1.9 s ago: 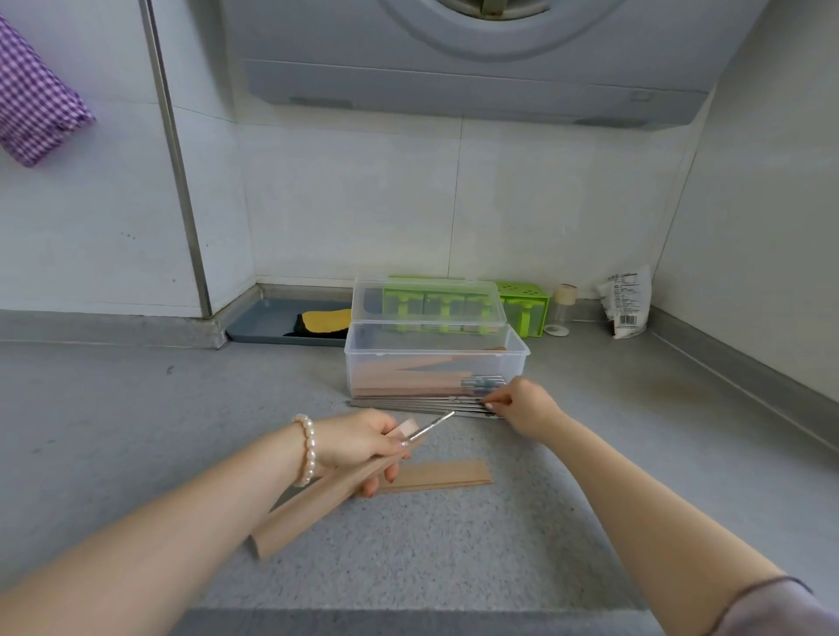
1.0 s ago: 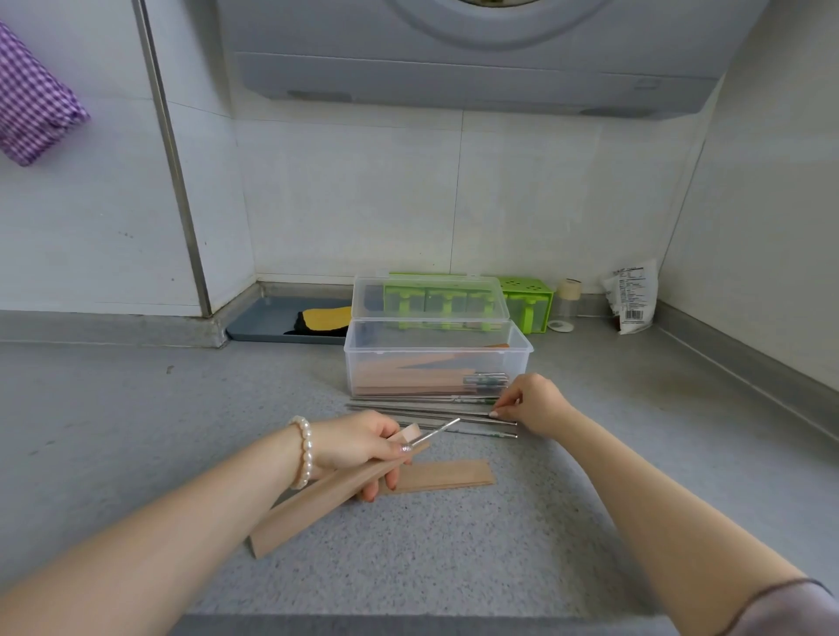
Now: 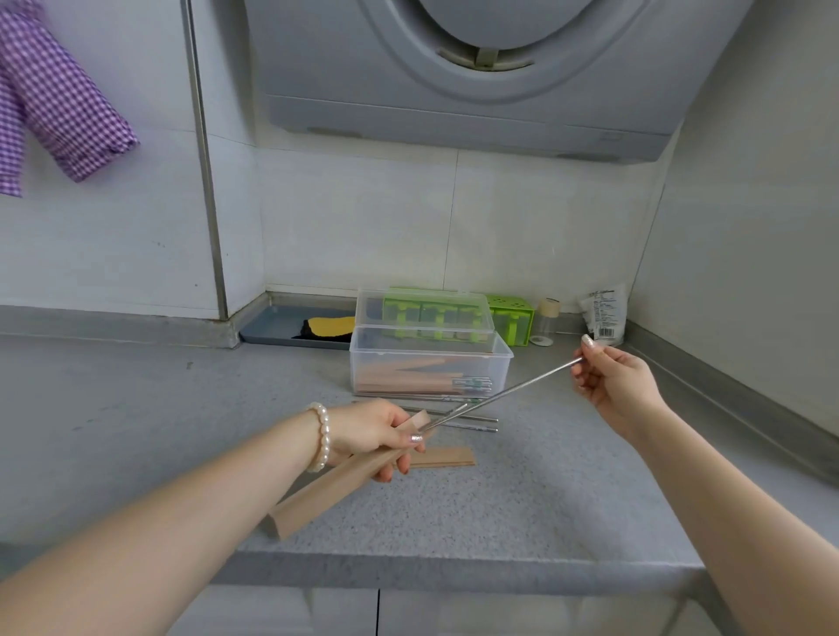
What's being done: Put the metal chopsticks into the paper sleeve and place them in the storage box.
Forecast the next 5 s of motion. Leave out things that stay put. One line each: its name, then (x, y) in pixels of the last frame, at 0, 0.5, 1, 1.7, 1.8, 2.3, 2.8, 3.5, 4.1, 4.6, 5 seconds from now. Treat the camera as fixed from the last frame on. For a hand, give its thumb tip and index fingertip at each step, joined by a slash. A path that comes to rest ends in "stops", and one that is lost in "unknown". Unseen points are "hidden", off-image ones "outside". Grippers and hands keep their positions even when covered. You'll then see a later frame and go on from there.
brown paper sleeve: (346, 479) (353, 481) (354, 484) (482, 323) (467, 321) (405, 373) (405, 373) hidden hidden hidden hidden
brown paper sleeve: (431, 458) (431, 458) (431, 458) (431, 458) (431, 458) (415, 439) (417, 440) (404, 409) (378, 457) (383, 487) (377, 491)
metal chopstick: (435, 421) (443, 423) (436, 417) (551, 325) (530, 322) (450, 375) (450, 375) hidden hidden hidden hidden
metal chopstick: (505, 392) (501, 395) (450, 416) (550, 329) (530, 327) (450, 381) (450, 381) hidden hidden hidden hidden
metal chopstick: (461, 418) (461, 418) (461, 418) (461, 418) (461, 418) (461, 418) (423, 375) (506, 306) (540, 358) (536, 360) (535, 370)
left hand: (418, 436)/(421, 452) (427, 442)/(432, 457) (428, 437)/(433, 454) (380, 378)/(382, 391) (399, 415)/(397, 418) (424, 472)/(417, 443) (418, 466)/(412, 441) (412, 401)/(415, 399) (410, 421)/(423, 420) (432, 434)/(445, 429) (427, 417)/(443, 433)
right hand: (583, 340)/(576, 354) (567, 336)/(560, 356) (477, 376)/(454, 391) (572, 329)/(571, 327) (553, 326)/(553, 325) (489, 334)/(499, 351) (475, 420)/(479, 416) (536, 340)/(522, 336) (579, 300)/(563, 314) (592, 296)/(572, 312) (585, 299)/(567, 316)

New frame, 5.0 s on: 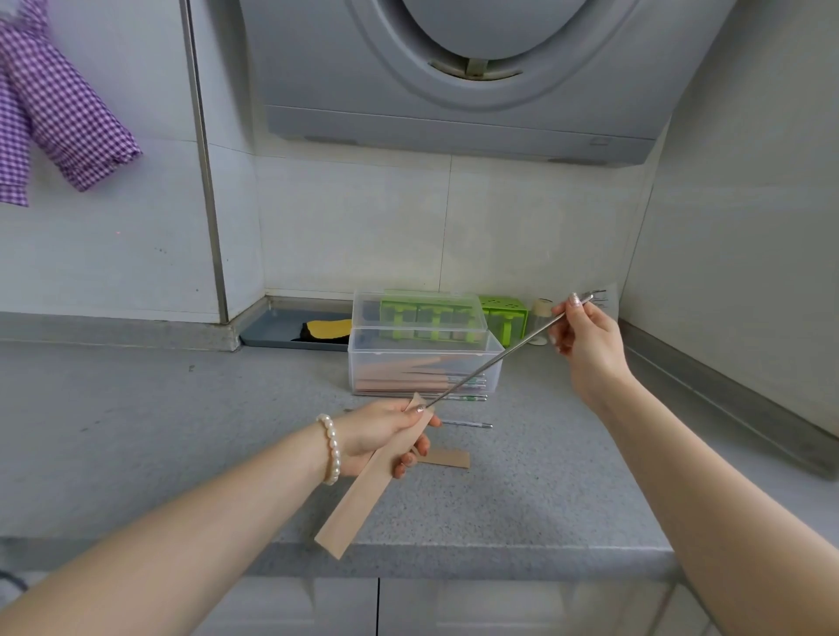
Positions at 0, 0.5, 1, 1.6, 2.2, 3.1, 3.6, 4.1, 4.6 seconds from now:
brown paper sleeve: (375, 477) (374, 480) (378, 489) (376, 483) (364, 450) (369, 454) (365, 459) (359, 470) (360, 485)
metal chopstick: (509, 351) (504, 359) (468, 410) (442, 420) (421, 396) (423, 400) (423, 399) (427, 404) (447, 418)
metal chopstick: (455, 397) (455, 397) (455, 397) (455, 397) (420, 396) (441, 424) (439, 423) (486, 360) (494, 372)
left hand: (423, 412)/(438, 428) (422, 415)/(438, 435) (440, 422)/(452, 452) (433, 418)/(445, 446) (409, 402)/(419, 428) (411, 407)/(422, 431) (411, 407)/(421, 431) (415, 418)/(424, 437) (427, 451)/(439, 458)
right hand: (572, 297)/(554, 313) (561, 304)/(545, 321) (503, 369)/(500, 381) (447, 410)/(434, 419) (468, 397)/(455, 397) (470, 416)/(473, 418) (478, 425)/(478, 424) (555, 320)/(547, 330) (561, 313)/(550, 325)

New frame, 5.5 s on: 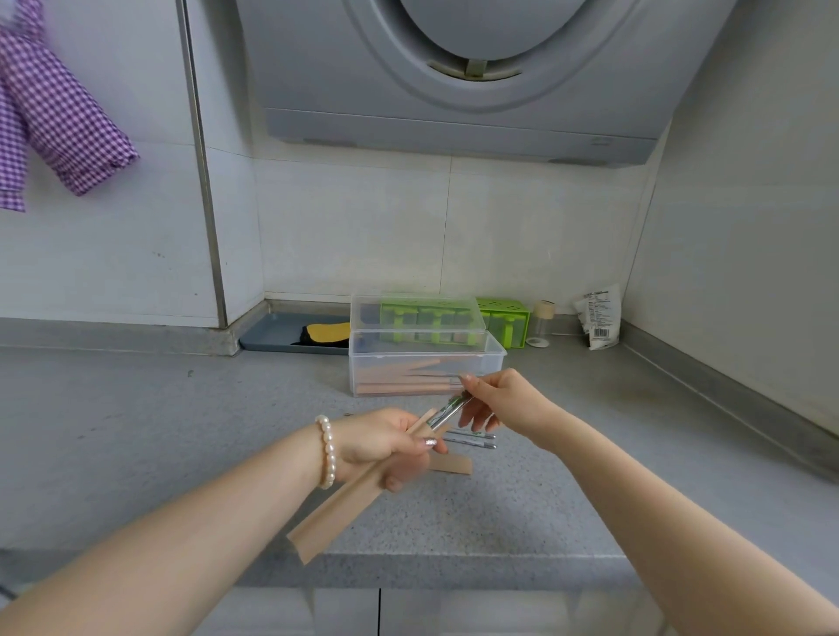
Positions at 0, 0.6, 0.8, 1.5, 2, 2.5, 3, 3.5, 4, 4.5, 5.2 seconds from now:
brown paper sleeve: (362, 490) (399, 446) (456, 330) (404, 376) (404, 376) hidden hidden hidden hidden hidden hidden
brown paper sleeve: (448, 463) (448, 463) (448, 463) (416, 456) (430, 461) (450, 463) (429, 464) (404, 464) (375, 464) (377, 470) (386, 476)
metal chopstick: (440, 414) (469, 383) (528, 319) (451, 377) hidden hidden hidden hidden hidden hidden hidden
metal chopstick: (450, 412) (473, 385) (528, 324) (451, 382) hidden hidden hidden hidden hidden hidden hidden
metal chopstick: (461, 435) (461, 435) (461, 435) (461, 435) (427, 417) (457, 361) (479, 373) (516, 357) (537, 378) (527, 377) (538, 374)
left hand: (430, 448)/(445, 455) (434, 389)/(449, 432) (391, 373)/(405, 411) (410, 442)/(410, 445) (428, 455)/(420, 439) (445, 470)/(441, 447) (435, 441)/(432, 434) (452, 413)/(422, 420) (439, 408)/(432, 420) (430, 419)/(439, 416) (435, 417)/(451, 424)
right hand: (456, 376)/(454, 407) (483, 360)/(488, 367) (550, 310)/(550, 318) (475, 321)/(485, 342) (473, 439)/(481, 434) (507, 380)/(500, 381) (509, 386)/(495, 384) (593, 306)/(564, 318) (620, 326)/(591, 341) (613, 319)/(583, 337) (620, 315)/(590, 331)

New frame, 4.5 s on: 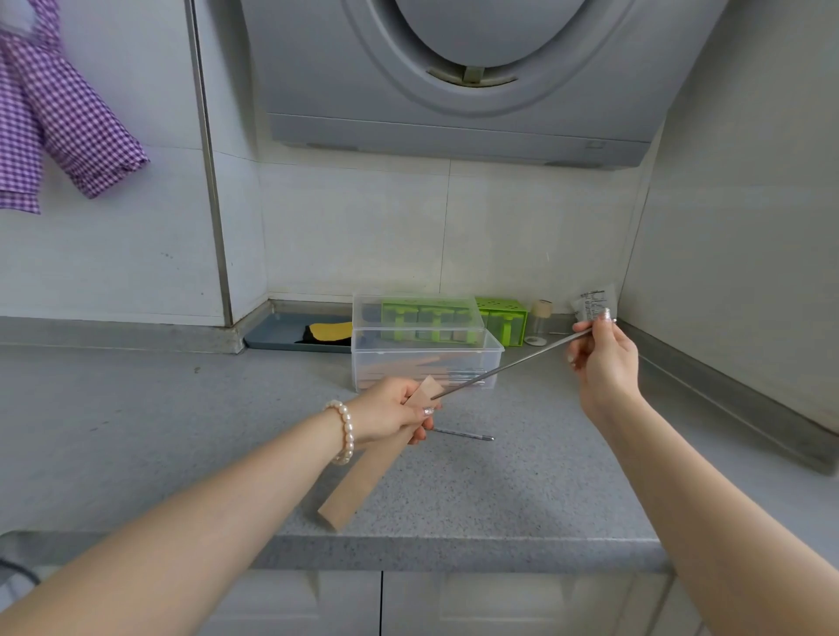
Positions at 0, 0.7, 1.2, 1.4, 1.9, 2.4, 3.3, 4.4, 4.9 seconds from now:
brown paper sleeve: (379, 456) (388, 462) (388, 467) (393, 466) (397, 478) (396, 482) (398, 478) (363, 471) (350, 468)
metal chopstick: (518, 361) (529, 358) (528, 365) (528, 369) (538, 364) (527, 363) (487, 406) (431, 402) (426, 423)
metal chopstick: (446, 431) (446, 431) (446, 431) (446, 431) (446, 431) (446, 431) (446, 431) (434, 429) (423, 401)
left hand: (429, 409)/(438, 407) (434, 408)/(450, 414) (434, 407)/(451, 423) (436, 398)/(459, 420) (450, 425)/(460, 427) (446, 419)/(456, 429) (458, 421)/(468, 444) (412, 430)/(416, 428) (403, 449)/(408, 446)
right hand: (605, 313)/(576, 330) (611, 309)/(582, 324) (610, 310)/(581, 327) (609, 310)/(579, 329) (617, 305)/(587, 324) (609, 301)/(579, 324) (523, 353)/(516, 372) (467, 431)/(470, 429) (485, 403)/(482, 410)

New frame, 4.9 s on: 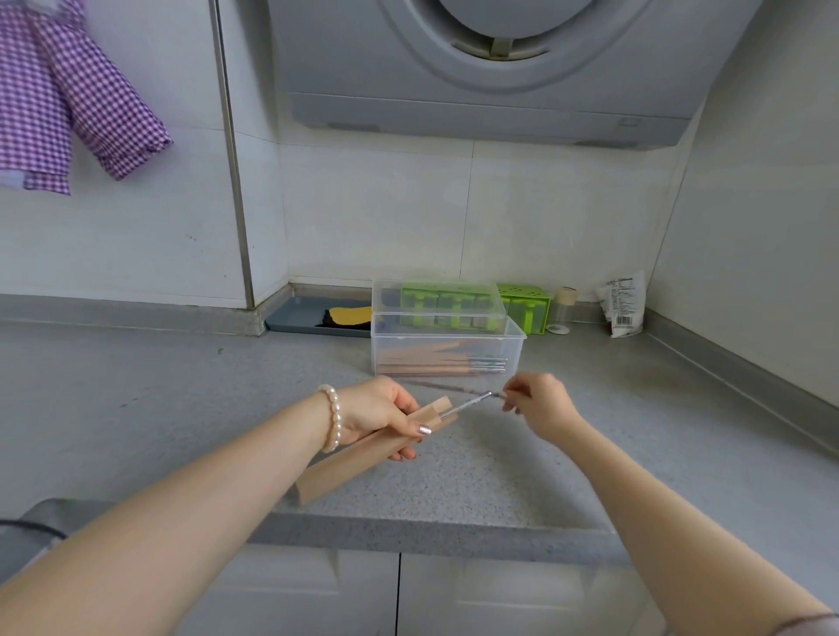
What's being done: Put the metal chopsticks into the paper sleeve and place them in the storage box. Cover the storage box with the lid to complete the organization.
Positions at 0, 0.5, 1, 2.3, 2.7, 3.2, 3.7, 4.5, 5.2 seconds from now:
clear plastic storage box with hinged lid: (447, 344) (447, 344) (447, 344) (447, 344) (446, 341) (439, 359) (436, 388) stops
brown paper sleeve: (371, 451) (379, 439) (381, 442) (432, 404) (513, 340) (486, 316) (433, 366) (415, 392) (415, 392)
metal chopstick: (459, 408) (467, 398) (468, 402) (505, 376) (583, 344) (553, 325) (473, 358) hidden hidden
metal chopstick: (443, 387) (517, 385) (521, 382) (515, 376) (579, 336) (550, 318) (476, 358) hidden hidden
left hand: (423, 434)/(428, 432) (427, 424)/(434, 422) (430, 426)/(437, 425) (466, 371)/(467, 377) (413, 339)/(415, 322) (396, 346)/(397, 351) (386, 376)/(394, 373) (367, 300)/(362, 325) (361, 342)/(362, 325)
right hand: (506, 391)/(503, 398) (594, 345)/(594, 349) (592, 344)/(590, 347) (525, 364)/(522, 370) (603, 339)/(600, 346) (574, 317)/(573, 326) (491, 335)/(489, 350) (508, 328)/(509, 343) (527, 345)/(518, 341)

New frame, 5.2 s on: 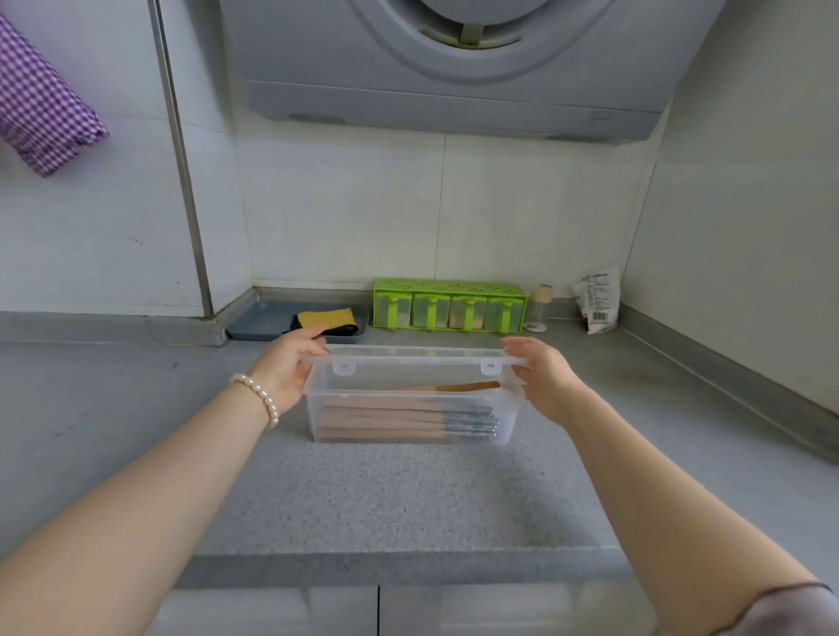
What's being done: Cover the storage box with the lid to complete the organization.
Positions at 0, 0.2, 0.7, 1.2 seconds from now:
left hand: (329, 353)/(331, 333) (333, 358)/(317, 345) (357, 376)/(329, 360) (355, 362)/(339, 334)
right hand: (507, 349)/(497, 345) (501, 363)/(503, 353) (481, 370)/(507, 353) (481, 366)/(483, 363)

